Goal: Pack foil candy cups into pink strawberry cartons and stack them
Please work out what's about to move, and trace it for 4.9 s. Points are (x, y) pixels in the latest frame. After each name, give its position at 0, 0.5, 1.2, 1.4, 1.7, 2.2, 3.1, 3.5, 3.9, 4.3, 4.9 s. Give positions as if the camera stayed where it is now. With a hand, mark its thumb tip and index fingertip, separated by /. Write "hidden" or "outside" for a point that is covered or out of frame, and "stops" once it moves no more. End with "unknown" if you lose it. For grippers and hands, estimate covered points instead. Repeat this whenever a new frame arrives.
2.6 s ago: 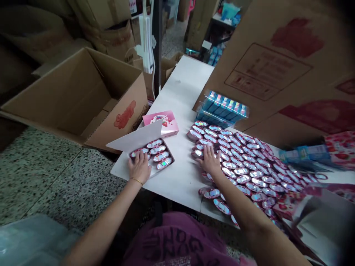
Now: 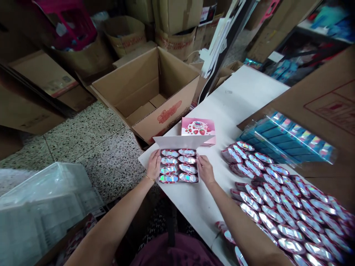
pink strawberry carton: (179, 162) (179, 162) (179, 177) (178, 170) (181, 159) (182, 161) (183, 162) (183, 159) stops
left hand: (160, 157)/(162, 150) (160, 154)/(160, 146) (170, 194)/(174, 166) (171, 189)/(175, 167) (173, 178)/(178, 163) (166, 175)/(164, 174) (174, 177)/(174, 160) (172, 175)/(175, 164) (170, 175)/(176, 164) (176, 175)/(175, 160) (173, 174)/(175, 161)
right hand: (199, 160)/(195, 153) (197, 156)/(196, 147) (186, 196)/(181, 168) (186, 188)/(180, 169) (189, 174)/(183, 162) (199, 174)/(201, 176) (199, 175)/(193, 166) (200, 174)/(192, 168) (196, 178)/(189, 169) (189, 172)/(181, 165) (188, 171)/(180, 163)

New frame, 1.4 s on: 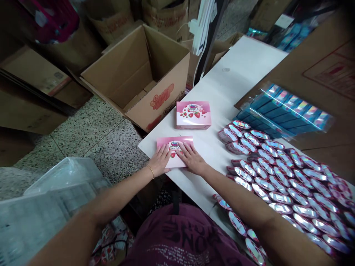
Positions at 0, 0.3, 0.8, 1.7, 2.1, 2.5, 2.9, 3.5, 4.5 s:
pink strawberry carton: (175, 152) (177, 143) stops
left hand: (169, 170)/(172, 150) (171, 160)/(174, 147) (163, 158)/(162, 157) (171, 159)/(170, 143) (170, 158)/(171, 147) (168, 158)/(173, 148) (173, 157)/(171, 143) (171, 157)/(171, 145) (167, 148)/(162, 140)
right hand: (183, 168)/(176, 152) (186, 156)/(179, 145) (195, 154)/(197, 157) (194, 156)/(188, 148) (195, 155)/(187, 149) (192, 159)/(185, 151) (185, 154)/(177, 147) (184, 153)/(176, 146) (187, 150)/(187, 138)

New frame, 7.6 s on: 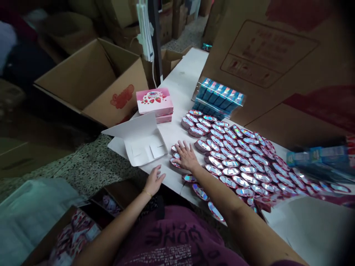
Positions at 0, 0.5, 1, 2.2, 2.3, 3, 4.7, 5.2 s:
pink strawberry carton: (143, 142) (143, 142) (136, 151) (62, 156) (62, 156) (113, 132) (139, 128) (139, 128)
foil candy cup: (177, 156) (177, 160) (173, 164) (144, 144) (137, 144) (146, 131) hidden (142, 128)
foil candy cup: (177, 163) (173, 168) hidden hidden hidden hidden (150, 199) (135, 217)
left hand: (163, 174)/(161, 166) (152, 165)/(150, 155) (126, 164)/(124, 152) (142, 223)/(145, 220) (144, 230)/(148, 226) (92, 152)/(93, 149) (156, 227)/(156, 224) (121, 217)/(125, 206)
right hand: (174, 159)/(177, 144) (171, 169)/(168, 158) (164, 171)/(163, 159) (134, 154)/(128, 146) (126, 152)/(121, 144) (126, 145)/(118, 137) (144, 198)/(146, 199) (127, 219)/(127, 215)

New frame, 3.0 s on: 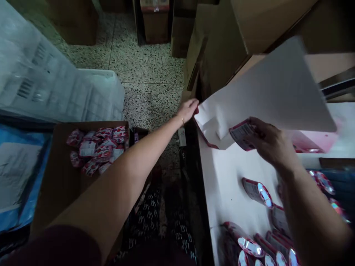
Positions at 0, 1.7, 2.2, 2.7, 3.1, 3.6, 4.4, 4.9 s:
pink strawberry carton: (244, 107) (226, 120) (226, 120) (216, 126) (212, 134) (210, 131) (208, 124) (212, 128)
foil candy cup: (244, 134) hidden (241, 126) stops
foil candy cup: hidden (161, 175) (191, 216) (246, 129) stops
foil candy cup: (257, 192) (257, 192) (257, 192) (257, 192) (257, 192) (271, 183) (239, 138) (239, 138)
pair of foil candy cups: hidden hidden hidden hidden hidden (344, 176) (318, 178) (306, 162)
left hand: (198, 103)/(195, 100) (152, 205)/(153, 202) (198, 211)/(193, 192) (233, 131)/(232, 128) (233, 139)/(232, 126) (240, 131)/(246, 115) (242, 135)/(234, 124) (237, 121)/(237, 117)
right hand: (245, 134)/(246, 119) (161, 171)/(159, 172) (209, 229)/(195, 210) (255, 134)/(250, 123) (261, 149)/(265, 138) (282, 187)/(292, 177) (298, 175)/(325, 179) (297, 168)/(322, 153)

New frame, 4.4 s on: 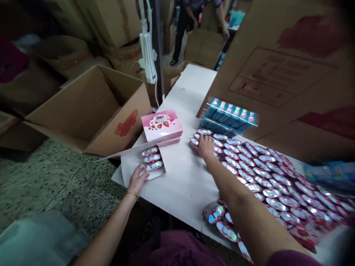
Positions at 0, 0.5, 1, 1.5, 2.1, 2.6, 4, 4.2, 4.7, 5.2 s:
pink strawberry carton: (142, 161) (145, 162) (149, 155) (146, 163) (147, 163) (144, 161) (148, 158) (150, 156) (153, 158) (153, 161)
pair of foil candy cups: (198, 140) (174, 159) (126, 164) (133, 160) stops
pair of foil candy cups: hidden hidden hidden hidden hidden (214, 170) (193, 161) (148, 177) (130, 178) (135, 178)
left hand: (147, 170)/(141, 164) (130, 176)/(130, 169) (127, 183)/(124, 171) (130, 171)/(126, 160) (133, 172)/(132, 163) (149, 179)/(149, 170) (124, 186)/(123, 177) (123, 183)/(121, 176) (122, 181)/(120, 173) (125, 169)/(125, 160)
right hand: (195, 145)/(202, 135) (176, 166)/(173, 149) (129, 171)/(119, 157) (173, 145)/(171, 140) (155, 178)/(148, 170) (172, 166)/(169, 159) (191, 165)/(195, 152) (152, 185)/(151, 163) (135, 185)/(130, 169) (158, 163)/(156, 154)

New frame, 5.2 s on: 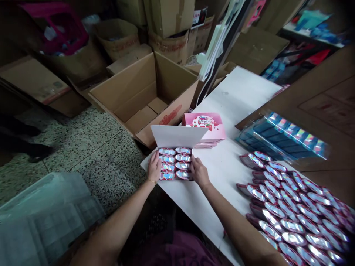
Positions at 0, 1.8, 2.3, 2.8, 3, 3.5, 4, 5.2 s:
pink strawberry carton: (176, 157) (178, 174) (177, 173) (182, 177) (177, 175) (177, 174) (177, 174) (178, 171)
left hand: (160, 159)/(160, 150) (168, 193)/(169, 176) (163, 201)/(157, 190) (164, 190)/(160, 187) (161, 187)/(159, 187) (157, 185)/(157, 186) (159, 187)/(157, 185) (167, 184)/(166, 172)

